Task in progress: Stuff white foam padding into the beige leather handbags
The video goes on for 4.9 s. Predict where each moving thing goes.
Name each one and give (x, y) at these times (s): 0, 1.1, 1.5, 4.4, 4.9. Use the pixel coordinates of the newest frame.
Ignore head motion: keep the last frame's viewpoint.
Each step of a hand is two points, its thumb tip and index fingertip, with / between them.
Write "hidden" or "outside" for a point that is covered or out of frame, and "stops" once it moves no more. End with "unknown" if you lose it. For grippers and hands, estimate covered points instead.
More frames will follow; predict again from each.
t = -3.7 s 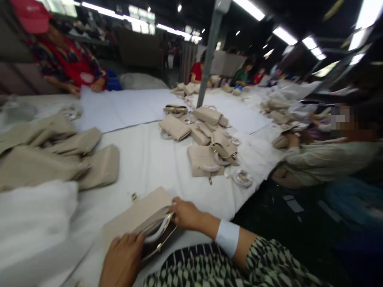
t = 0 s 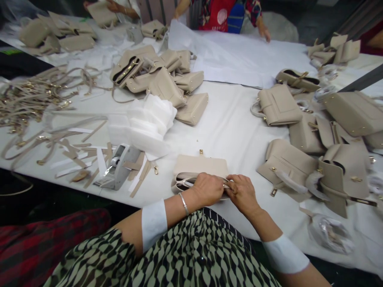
beige leather handbag: (200, 176) (203, 181) (199, 177) (199, 170) (341, 123)
left hand: (222, 187)/(219, 187) (179, 184)/(171, 190) (176, 186)/(170, 192) unknown
right hand: (227, 187)/(225, 186) (222, 197)/(220, 195) (191, 197)/(191, 190) (205, 187)/(211, 179) unknown

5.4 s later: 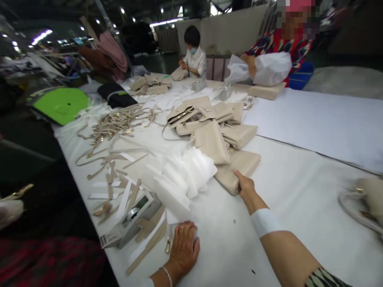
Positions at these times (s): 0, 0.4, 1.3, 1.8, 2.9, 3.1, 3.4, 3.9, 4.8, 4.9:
beige leather handbag: (238, 170) (268, 166) outside outside outside outside outside outside outside outside
white foam padding sheet: hidden hidden hidden hidden hidden hidden hidden (170, 185) (181, 186) (182, 188)
left hand: (196, 238)/(198, 227) (195, 238)/(197, 227) outside outside outside/(212, 270) outside/(214, 277) (199, 285)/(213, 284) (177, 215)/(186, 205) (176, 199)/(175, 195) (177, 203)/(172, 196)
right hand: (234, 171)/(239, 174) (267, 175)/(282, 175) outside outside outside/(206, 282) outside outside outside outside outside

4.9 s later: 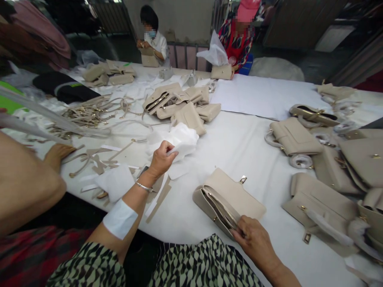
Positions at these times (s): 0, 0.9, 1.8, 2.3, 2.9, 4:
white foam padding sheet: (178, 143) (250, 210) (237, 226) (238, 215) (242, 206) (247, 203)
left hand: (177, 153)/(172, 150) (242, 207)/(238, 202) (233, 231)/(236, 209) (233, 224)/(234, 202) (213, 215)/(213, 211) (212, 208)/(211, 208)
right hand: (233, 229)/(241, 235) (246, 213)/(245, 207) (244, 219)/(239, 209) (239, 217)/(238, 210) (250, 207)/(246, 201) (256, 205)/(251, 200)

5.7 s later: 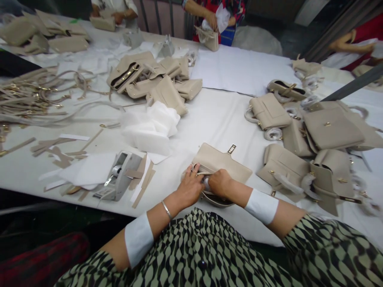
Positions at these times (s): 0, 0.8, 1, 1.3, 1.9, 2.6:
white foam padding sheet: (207, 183) (213, 187) (215, 188) (217, 190) (215, 193) hidden
left hand: (202, 189)/(202, 191) (205, 188)/(211, 183) (207, 192)/(211, 186) (206, 186)/(207, 187) (210, 193)/(209, 189) (223, 191)/(218, 192)
right hand: (211, 189)/(212, 187) (208, 188)/(205, 186) (209, 190)/(207, 190) (218, 196)/(216, 184) (221, 198)/(216, 191) (223, 202)/(223, 201)

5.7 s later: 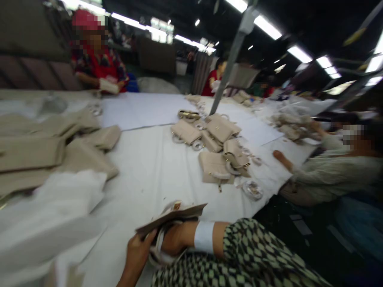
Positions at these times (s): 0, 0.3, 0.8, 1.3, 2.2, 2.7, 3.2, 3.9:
beige leather handbag: hidden (174, 235) (177, 228) (179, 225) (179, 228) (179, 228) (178, 228) (183, 228)

